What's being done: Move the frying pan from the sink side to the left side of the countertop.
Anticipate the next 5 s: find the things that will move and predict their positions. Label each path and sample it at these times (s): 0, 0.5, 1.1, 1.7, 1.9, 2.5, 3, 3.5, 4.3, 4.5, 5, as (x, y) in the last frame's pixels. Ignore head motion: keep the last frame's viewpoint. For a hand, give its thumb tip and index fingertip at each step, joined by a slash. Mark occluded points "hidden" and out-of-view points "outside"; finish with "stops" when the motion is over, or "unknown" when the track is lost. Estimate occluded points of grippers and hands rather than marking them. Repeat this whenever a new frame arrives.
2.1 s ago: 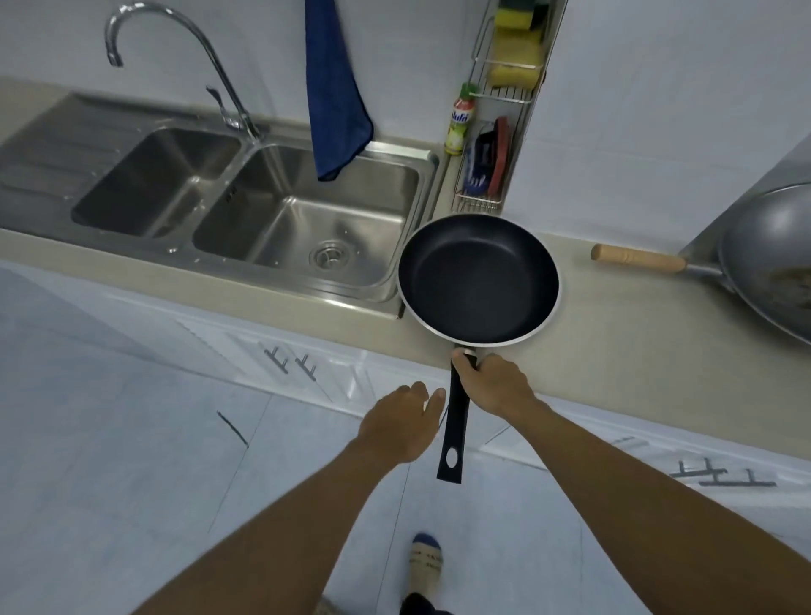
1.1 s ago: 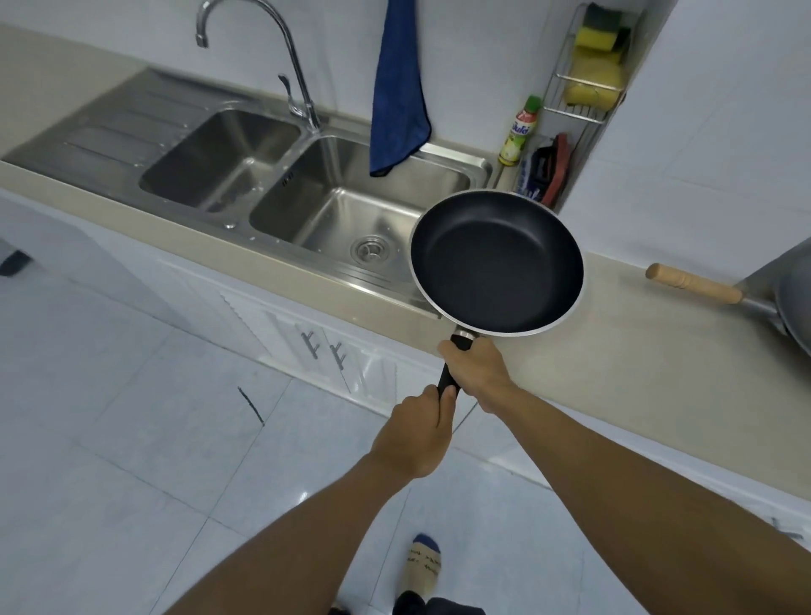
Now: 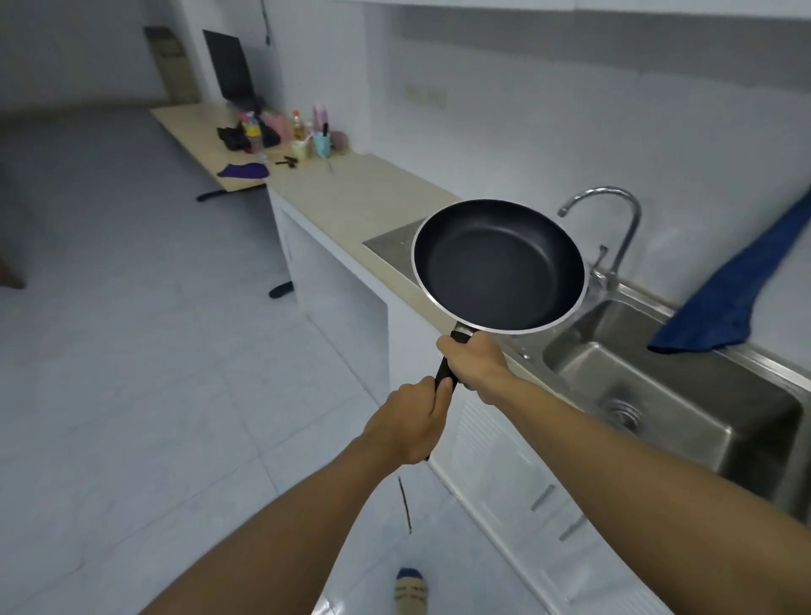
black frying pan: (499, 266) (400, 203) (341, 161) (323, 139) (319, 135) (307, 130) (319, 133) (331, 136) (337, 132) (337, 131) (333, 126)
left hand: (448, 378)/(435, 414) (378, 280)/(373, 305) (321, 218)/(316, 238) (305, 181)/(300, 194) (301, 175)/(296, 188) (287, 163)/(280, 174) (298, 162)/(293, 175) (307, 166)/(303, 176) (311, 162)/(306, 169) (311, 162)/(306, 168) (313, 150)/(308, 153)
right hand: (445, 345)/(450, 357) (374, 269)/(380, 278) (325, 217)/(329, 222) (309, 184)/(313, 189) (306, 177)/(309, 182) (294, 167)/(296, 171) (306, 166)/(307, 169) (314, 166)/(315, 172) (322, 162)/(322, 168) (323, 161)/(322, 167) (324, 153)/(328, 168)

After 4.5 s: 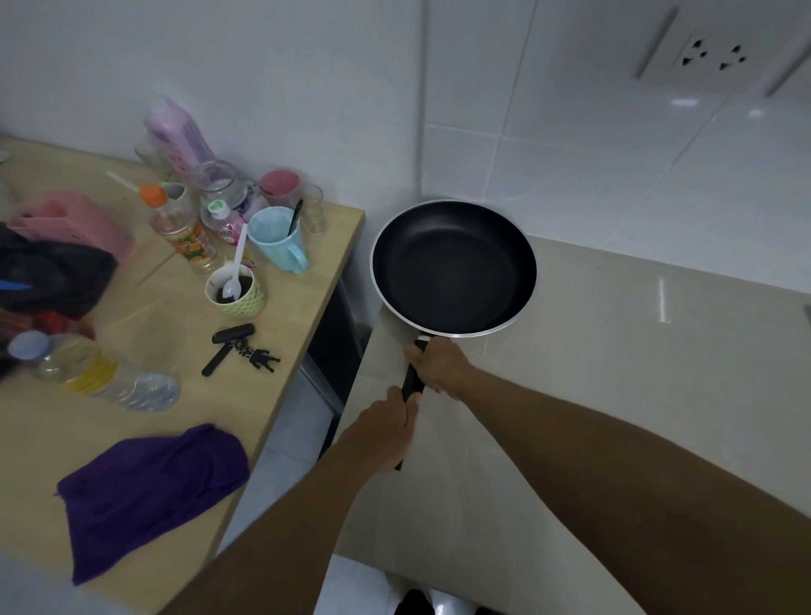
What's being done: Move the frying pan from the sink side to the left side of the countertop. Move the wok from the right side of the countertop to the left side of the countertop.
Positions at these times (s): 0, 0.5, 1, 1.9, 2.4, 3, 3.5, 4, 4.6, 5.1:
black frying pan: (454, 269) (452, 269) (474, 275) hidden hidden hidden hidden hidden hidden hidden
left hand: (415, 394)/(405, 418) (410, 365)/(395, 382) (638, 330)/(621, 293) outside unknown
right hand: (409, 348)/(420, 366) (430, 345)/(443, 363) (695, 358)/(696, 336) outside unknown

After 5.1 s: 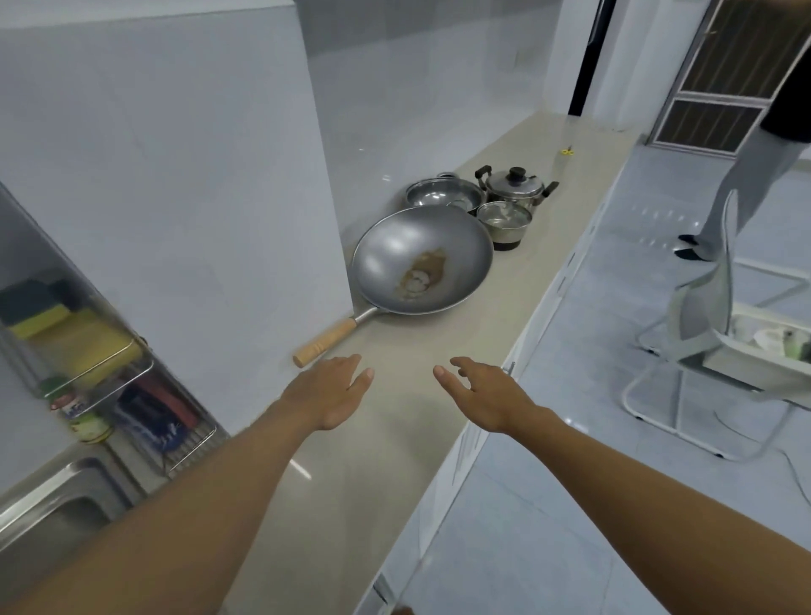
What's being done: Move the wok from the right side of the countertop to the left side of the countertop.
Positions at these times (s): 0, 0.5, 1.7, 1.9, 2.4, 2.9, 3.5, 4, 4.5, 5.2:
steel wok with wooden handle: (422, 261) (422, 261) (421, 249) (420, 248) (435, 242) (465, 265) (465, 324) (327, 570) hidden hidden
left hand: (370, 369)/(359, 363) (347, 335)/(338, 331) (386, 333)/(376, 352) (396, 332)/(387, 351) (411, 342)/(402, 359) (434, 406)/(421, 424) (499, 548)/(486, 575) outside unknown
right hand: (437, 369)/(451, 362) (404, 319)/(418, 321) (380, 318)/(385, 329) (386, 319)/(391, 328) (401, 324)/(405, 332) (421, 376)/(433, 376) (454, 488)/(475, 493) outside unknown

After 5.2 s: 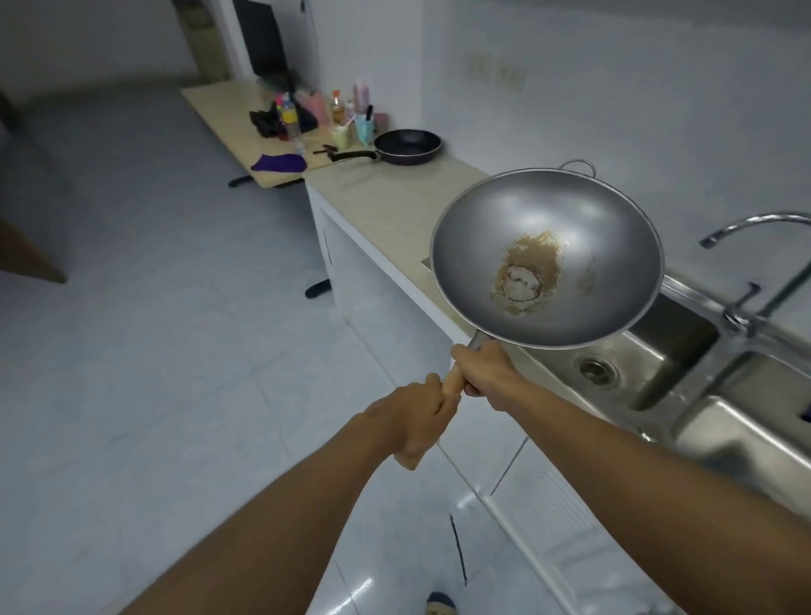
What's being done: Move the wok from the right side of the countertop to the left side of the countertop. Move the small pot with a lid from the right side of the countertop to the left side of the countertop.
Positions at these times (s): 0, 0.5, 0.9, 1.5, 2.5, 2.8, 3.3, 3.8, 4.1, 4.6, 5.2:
steel wok with wooden handle: (547, 259) (466, 209) (421, 170) (412, 152) (421, 141) (427, 146) (433, 148) (429, 150) (425, 150) (422, 148) (407, 131)
left hand: (444, 414)/(440, 404) (382, 337)/(398, 309) (337, 275)/(351, 255) (343, 219)/(356, 206) (367, 180)/(360, 188) (358, 172)/(352, 179) (359, 147)/(358, 148) (371, 138)/(376, 135) (373, 137)/(377, 135) (375, 139)/(381, 138) (417, 121)/(433, 124)
right hand: (459, 357)/(461, 368) (409, 288)/(408, 299) (370, 237)/(368, 245) (370, 200)/(366, 211) (378, 180)/(378, 186) (376, 170)/(379, 185) (388, 159)/(386, 158) (396, 151)/(395, 150) (393, 152)/(396, 152) (396, 146)/(403, 147) (417, 121)/(444, 138)

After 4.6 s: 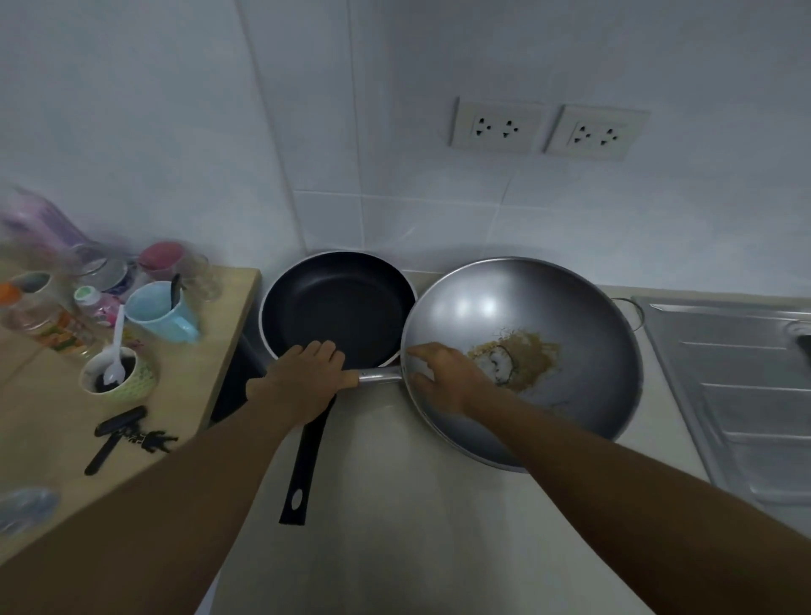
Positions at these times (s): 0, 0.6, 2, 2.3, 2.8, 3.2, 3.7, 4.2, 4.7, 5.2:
steel wok with wooden handle: (522, 363) (506, 354) stops
left hand: (330, 381)/(335, 362) (599, 366)/(583, 329) outside outside outside outside outside outside outside outside
right hand: (418, 373)/(412, 354) (656, 387)/(648, 354) outside outside outside outside outside outside outside outside

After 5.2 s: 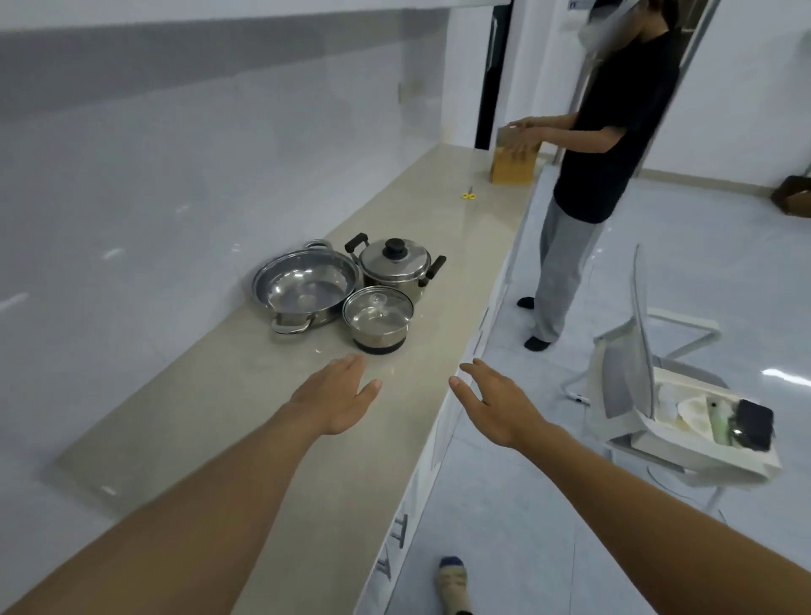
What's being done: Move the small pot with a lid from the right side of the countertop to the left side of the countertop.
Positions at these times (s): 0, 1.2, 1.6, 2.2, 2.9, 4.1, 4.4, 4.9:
small steel pot with glass lid: (378, 318) (379, 325) (377, 328) (299, 380) outside hidden hidden hidden
left hand: (377, 381)/(365, 367) (364, 311)/(358, 301) (359, 310)/(353, 301) (268, 366)/(259, 349) outside unknown
right hand: (454, 379)/(462, 363) (389, 303)/(386, 294) (387, 303)/(383, 294) (307, 346)/(295, 333) outside unknown

